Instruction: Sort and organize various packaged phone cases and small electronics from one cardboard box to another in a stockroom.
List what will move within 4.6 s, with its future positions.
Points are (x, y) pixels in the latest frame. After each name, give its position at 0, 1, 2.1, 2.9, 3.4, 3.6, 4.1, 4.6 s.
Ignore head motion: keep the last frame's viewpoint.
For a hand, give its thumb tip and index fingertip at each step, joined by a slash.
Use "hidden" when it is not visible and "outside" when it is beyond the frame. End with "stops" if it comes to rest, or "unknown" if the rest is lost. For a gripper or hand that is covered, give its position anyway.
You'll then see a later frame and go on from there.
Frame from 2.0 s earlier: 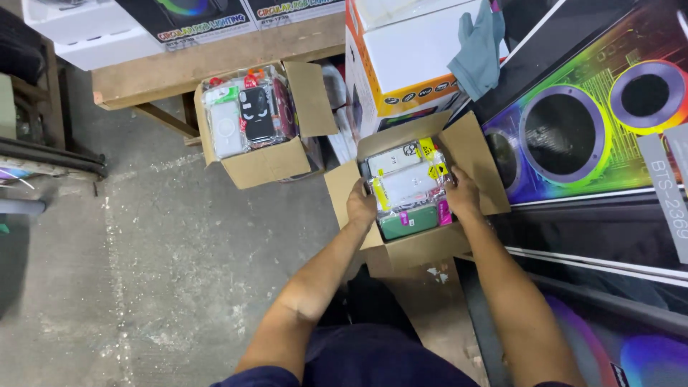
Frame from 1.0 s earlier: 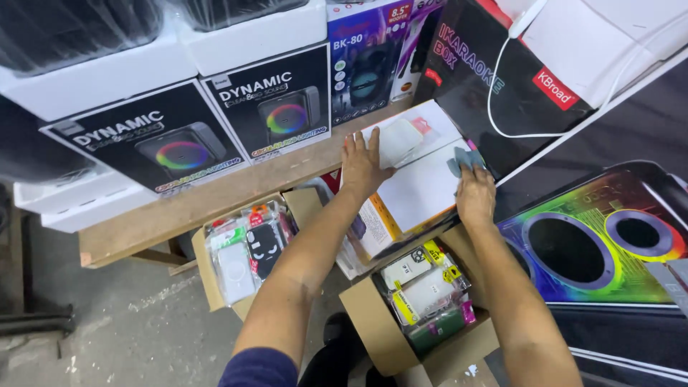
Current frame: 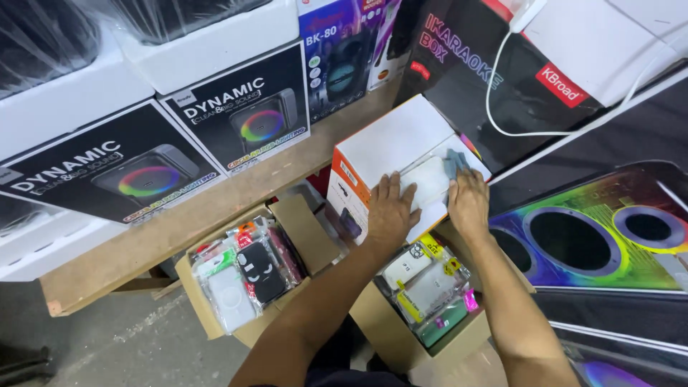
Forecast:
gray-blue cleaning cloth: (457, 164) (446, 177) (438, 175) (433, 167) (428, 142) (448, 169) stops
packaged blue flame phone case: (428, 180) (426, 192) (422, 192) (413, 190) (369, 170) (363, 165) (372, 174) (369, 179)
left hand: (420, 210)/(413, 185) (407, 189)/(396, 162) (394, 191)/(401, 171) (387, 191)/(392, 170) (335, 178)/(346, 155) (327, 172)/(341, 151) (341, 191)/(346, 170) (312, 273)/(306, 254)
right hand: (451, 181)/(454, 168) (449, 193)/(448, 189) (452, 196)/(443, 182) (433, 188)/(433, 170) (428, 154)/(430, 137) (384, 170)/(387, 157) (417, 219)/(415, 206) (387, 297)/(381, 288)

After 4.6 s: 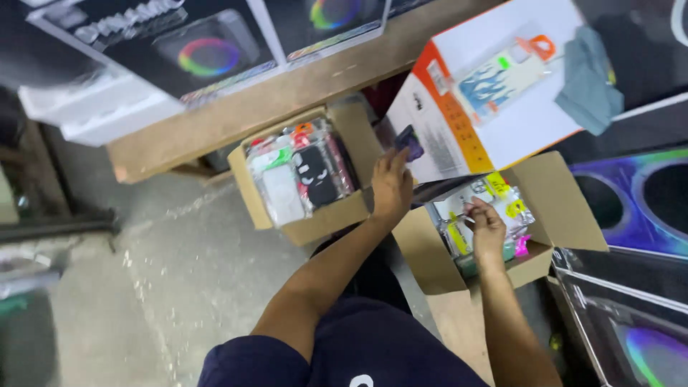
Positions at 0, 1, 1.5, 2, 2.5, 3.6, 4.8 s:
packaged blue flame phone case: (503, 78) (503, 78) (503, 78) (505, 69) (517, 77) (509, 216) (464, 217)
packaged black case with white pattern: (315, 175) (324, 168) (317, 173) (319, 173) stops
packaged maroon ring phone case: (342, 164) (342, 164) (349, 149) (351, 168) (351, 168) (351, 168) (355, 152)
left hand: (408, 173)/(409, 151) (308, 182)/(305, 180) (293, 181)/(294, 179) (305, 182)/(293, 169) (486, 91)/(470, 77) (443, 218)/(450, 205) (320, 185)/(311, 177)
right hand: (477, 212)/(472, 202) (319, 187)/(321, 178) (327, 165)/(342, 151) (446, 108)/(445, 88) (489, 117)/(502, 98) (501, 237)/(513, 222) (347, 176)/(352, 152)

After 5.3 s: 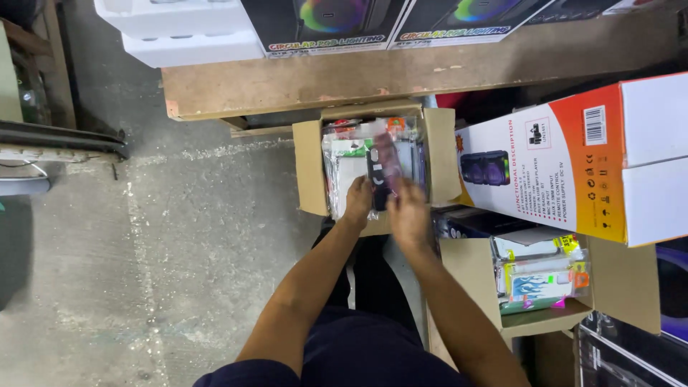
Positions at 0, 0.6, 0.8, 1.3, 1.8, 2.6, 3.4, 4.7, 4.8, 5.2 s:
packaged maroon ring phone case: (389, 163) (366, 168) (366, 168) (373, 172) hidden hidden hidden hidden hidden hidden
packaged pale blue phone case: (406, 159) (402, 167) (403, 166) (434, 161) (389, 167) (365, 170) hidden hidden hidden hidden
packaged dark case with orange header: hidden hidden hidden (402, 160) (401, 165) (401, 172) (379, 178) hidden hidden hidden
left hand: (370, 178)/(373, 178) (358, 172)/(356, 173) (357, 174)/(357, 171) (362, 177)/(353, 160) (367, 156)/(364, 160) (365, 168)/(347, 158) (356, 157)/(350, 162) (351, 158)/(352, 166) (358, 158)/(346, 157) (384, 167)/(369, 161)
right hand: (391, 200)/(397, 180) (413, 183)/(420, 176) (415, 183)/(421, 174) (442, 177)/(444, 174) (389, 187)/(389, 175) (415, 180)/(428, 168) (397, 183)/(402, 177) (389, 181)/(394, 174) (385, 179)/(391, 175) (381, 165)/(395, 165)

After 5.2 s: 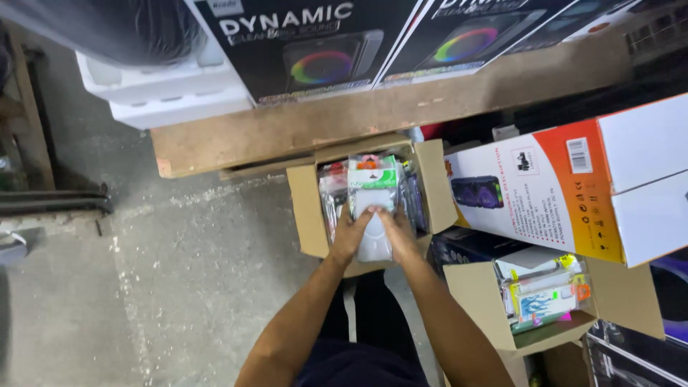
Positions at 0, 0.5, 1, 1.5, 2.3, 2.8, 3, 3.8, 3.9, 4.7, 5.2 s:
bundle of cases topped by clear ring case: (374, 215) (428, 173) (465, 114) (461, 86) stops
left hand: (376, 205)/(359, 198) (429, 185)/(408, 167) (442, 121)/(443, 121) (441, 83)/(419, 80) (439, 80)/(429, 68) (408, 101)/(408, 84) (356, 150)/(357, 139) (360, 200)/(347, 177) (362, 201)/(346, 175) (361, 200)/(336, 177) (359, 203)/(336, 181)
right hand: (372, 205)/(385, 201) (441, 166)/(439, 175) (475, 114)/(473, 119) (469, 84)/(469, 98) (474, 88)/(477, 93) (473, 130)/(474, 126) (433, 170)/(431, 165) (389, 194)/(407, 181) (391, 192)/(410, 180) (417, 195)/(415, 193) (422, 196)/(424, 196)

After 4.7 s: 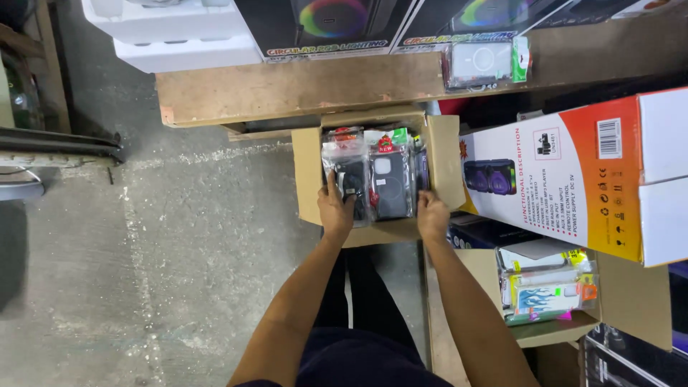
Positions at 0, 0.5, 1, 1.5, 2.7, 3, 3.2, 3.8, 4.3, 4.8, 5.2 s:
bundle of cases topped by black palm-print case: (423, 172) (420, 173) (390, 179) (391, 181) (365, 193) (371, 192) (373, 194) (414, 192) (529, 109) (549, 42) (536, 41)
left hand: (356, 198)/(330, 171) (354, 201)/(330, 174) (369, 203)/(369, 187) (369, 202)/(367, 184) (343, 191)/(339, 191) (350, 196)/(346, 189) (343, 193)/(342, 190) (400, 172)/(390, 162) (519, 106)/(471, 96) (540, 45)/(497, 29) (518, 29)/(486, 33)
right hand: (421, 197)/(420, 194) (426, 199)/(428, 200) (396, 195)/(401, 186) (388, 194)/(403, 196) (361, 189)/(376, 187) (356, 180)/(382, 187) (372, 191)/(380, 191) (428, 189)/(415, 188) (548, 112)/(524, 111) (567, 39)/(535, 56) (563, 54)/(544, 63)

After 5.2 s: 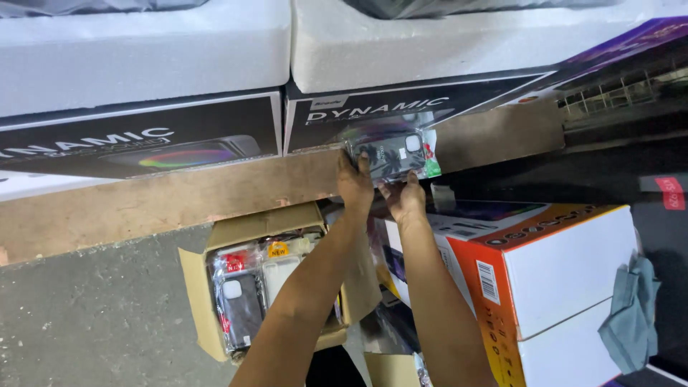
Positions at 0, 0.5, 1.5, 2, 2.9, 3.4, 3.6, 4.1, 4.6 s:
packaged white case with orange NEW label: (282, 274) (282, 274) (297, 274) (288, 278) (233, 291) (253, 315) (257, 316) (301, 253) (302, 180)
left hand: (364, 153)/(342, 149) (362, 168)/(351, 151) (252, 324)/(249, 305) (223, 326)/(218, 304) (209, 324)/(203, 303) (232, 314)/(222, 287) (238, 312)/(232, 287) (260, 279)/(239, 261) (278, 190)/(254, 177)
right hand: (416, 168)/(404, 171) (420, 164)/(414, 178) (303, 297)/(318, 278) (290, 297)/(303, 288) (211, 306)/(248, 285) (239, 325)/(252, 312) (260, 313)/(271, 298) (310, 252)/(318, 246) (315, 183)/(317, 188)

